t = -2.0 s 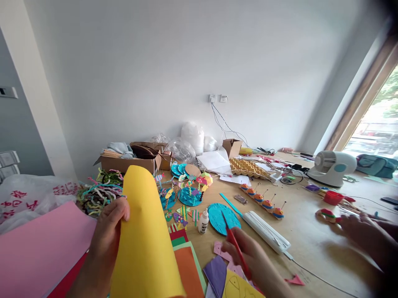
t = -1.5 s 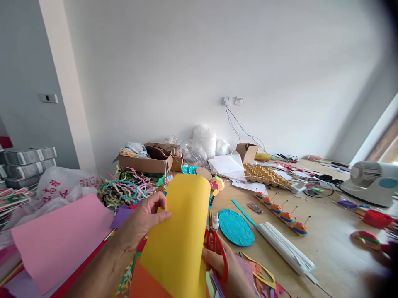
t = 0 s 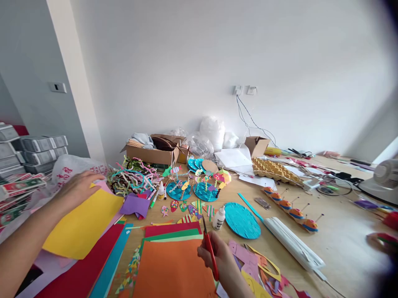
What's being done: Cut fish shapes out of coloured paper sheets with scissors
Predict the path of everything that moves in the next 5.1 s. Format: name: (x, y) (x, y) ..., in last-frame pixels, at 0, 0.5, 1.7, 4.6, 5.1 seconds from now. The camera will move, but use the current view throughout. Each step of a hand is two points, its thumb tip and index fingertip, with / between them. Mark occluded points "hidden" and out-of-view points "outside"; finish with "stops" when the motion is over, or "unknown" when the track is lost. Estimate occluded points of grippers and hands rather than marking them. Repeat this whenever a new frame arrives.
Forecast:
red-handled scissors: (208, 245) (212, 245) (243, 232) (205, 206) (218, 204)
large yellow paper sheet: (84, 223) (72, 214) stops
orange paper sheet: (174, 270) (177, 275) (216, 234) (151, 196) (169, 203)
left hand: (103, 187)/(107, 187) (168, 256)/(173, 245) (193, 249)/(191, 267) unknown
right hand: (199, 249)/(204, 249) (206, 244)/(210, 246) (226, 226)/(229, 225) (190, 212)/(199, 207) (204, 202)/(210, 201)

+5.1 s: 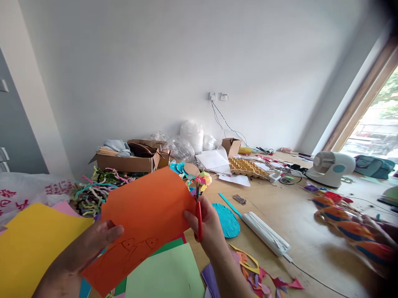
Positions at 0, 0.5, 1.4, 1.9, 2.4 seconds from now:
red-handled scissors: (198, 211) (193, 222) (168, 246) (168, 246) (168, 249)
orange paper sheet: (143, 222) (135, 218) (120, 210) (127, 215) (129, 222)
right hand: (184, 212)/(191, 209) (183, 215)/(188, 223) (160, 247)/(165, 255) (163, 247)/(169, 257) (161, 252)/(168, 257)

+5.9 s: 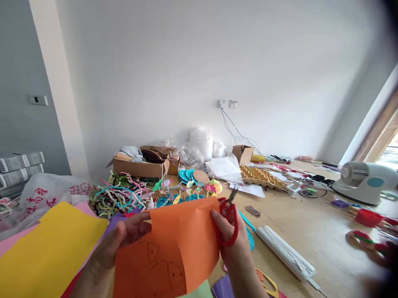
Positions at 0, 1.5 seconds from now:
red-handled scissors: (228, 215) (167, 247)
orange paper sheet: (171, 247) (154, 204)
left hand: (125, 222)/(151, 214) (137, 202)/(134, 188)
right hand: (212, 211)/(213, 206) (156, 251)/(166, 261)

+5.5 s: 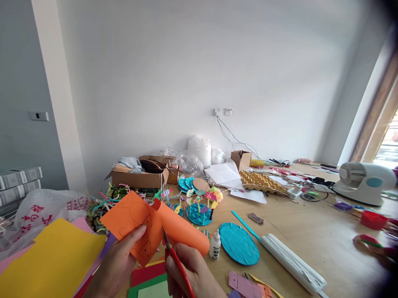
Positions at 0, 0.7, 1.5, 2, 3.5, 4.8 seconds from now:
red-handled scissors: (175, 258) (175, 256) (176, 254) (180, 252) outside (217, 285)
orange paper sheet: (163, 225) (161, 230) (162, 230) hidden (184, 241) (45, 275)
left hand: (146, 225)/(143, 214) (151, 224)/(150, 216) (152, 227)/(153, 217) unknown
right hand: (160, 253)/(170, 273) (161, 252)/(170, 267) (163, 250)/(170, 264) (171, 243)/(171, 260) outside (211, 290)/(216, 293)

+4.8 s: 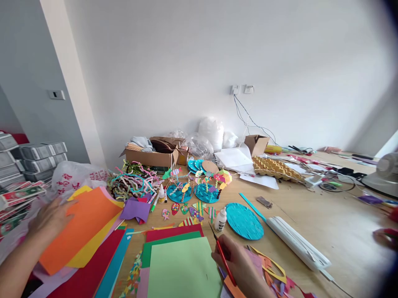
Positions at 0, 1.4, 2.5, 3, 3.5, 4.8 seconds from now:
red-handled scissors: (221, 252) (233, 244) (241, 219) (188, 234) (187, 234) (188, 239)
light green paper sheet with fish drawings: (182, 269) (181, 249) (169, 177) (155, 193) (161, 195) (164, 208)
left hand: (81, 206)/(86, 203) (165, 216)/(159, 220) (163, 193)/(160, 177) (157, 194)/(156, 179) (163, 198)/(162, 182) (166, 204)/(170, 197)
right hand: (215, 254)/(219, 257) (218, 241)/(224, 239) (226, 210)/(230, 222) (179, 237)/(189, 244) (179, 236)/(186, 241) (183, 245)/(187, 251)

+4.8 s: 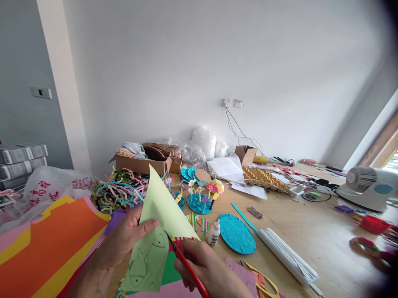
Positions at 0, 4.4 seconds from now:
red-handled scissors: (182, 258) (195, 238)
right hand: (177, 265)/(182, 273) (188, 233)/(187, 249)

